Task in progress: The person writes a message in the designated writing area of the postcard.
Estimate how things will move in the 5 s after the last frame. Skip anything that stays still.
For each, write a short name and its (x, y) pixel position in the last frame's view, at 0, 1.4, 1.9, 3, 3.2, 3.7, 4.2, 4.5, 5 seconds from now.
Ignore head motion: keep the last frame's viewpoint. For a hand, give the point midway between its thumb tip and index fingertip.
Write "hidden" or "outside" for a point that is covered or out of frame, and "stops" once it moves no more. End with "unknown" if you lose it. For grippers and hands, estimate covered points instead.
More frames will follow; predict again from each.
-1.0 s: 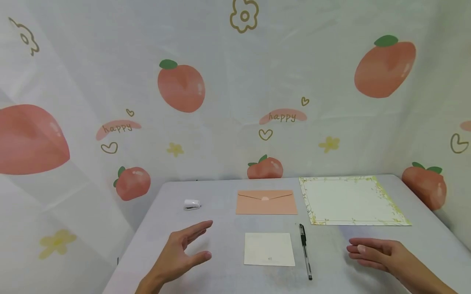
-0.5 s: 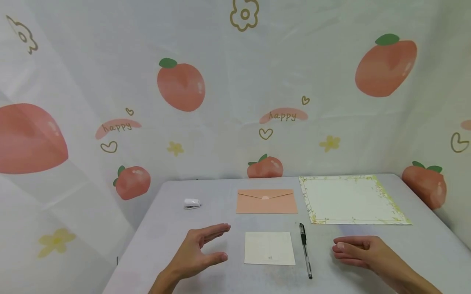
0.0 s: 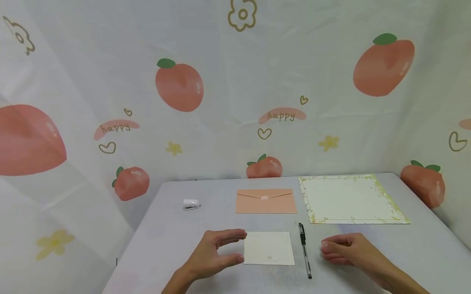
clear gel pen with black grip: (305, 253) (305, 253) (307, 252) (297, 256) (294, 258) (291, 261) (285, 259) (285, 262) (291, 269)
black pen cap: (302, 230) (301, 231) (298, 228) (273, 251) (270, 255) (268, 260) (263, 259) (263, 260) (268, 266)
left hand: (243, 247) (257, 264) (258, 264) (266, 260) (269, 259) (271, 260) (263, 261) (263, 262) (268, 269)
right hand: (322, 248) (303, 252) (305, 253) (293, 262) (289, 263) (287, 266) (290, 262) (292, 262) (283, 266)

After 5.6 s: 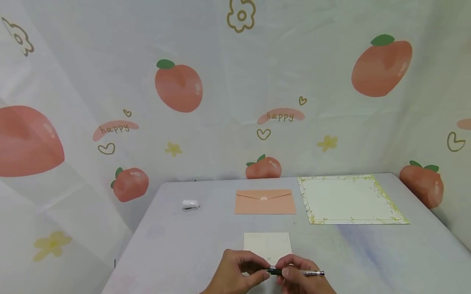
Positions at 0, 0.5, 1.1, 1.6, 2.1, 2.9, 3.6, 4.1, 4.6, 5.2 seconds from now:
clear gel pen with black grip: (291, 273) (292, 278) (294, 281) (297, 285) (311, 278) (333, 266) (331, 264) (327, 263) stops
black pen cap: (267, 270) (267, 277) (267, 280) (267, 284) (249, 271) (224, 252) (213, 244) (213, 243) (213, 247) (210, 247)
left hand: (269, 274) (269, 280) (270, 282) (270, 286) unknown
right hand: (278, 271) (275, 277) (279, 281) (281, 284) unknown

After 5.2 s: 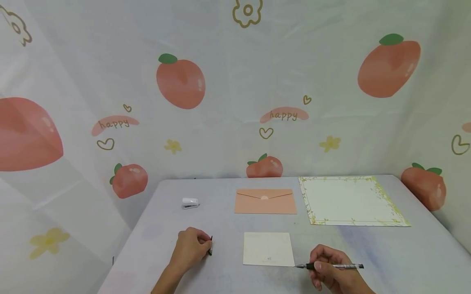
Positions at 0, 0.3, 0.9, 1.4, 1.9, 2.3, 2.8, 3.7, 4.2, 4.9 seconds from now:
clear gel pen with black grip: (330, 266) (331, 266) (331, 258) (315, 239) (300, 224) (286, 224) (275, 227) (272, 233) stops
left hand: (208, 246) (205, 244) (225, 240) (242, 245) (246, 251) stops
right hand: (313, 264) (315, 264) (315, 256) (299, 237) (283, 224) (267, 225) (258, 229) (257, 237) (257, 237) (256, 241)

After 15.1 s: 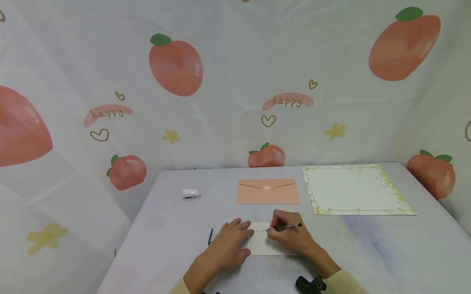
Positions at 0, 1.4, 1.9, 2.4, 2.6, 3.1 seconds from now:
clear gel pen with black grip: (284, 227) (285, 226) (288, 222) (304, 222) (317, 228) (346, 253)
right hand: (270, 232) (271, 231) (272, 227) (286, 227) (298, 233) (328, 255)

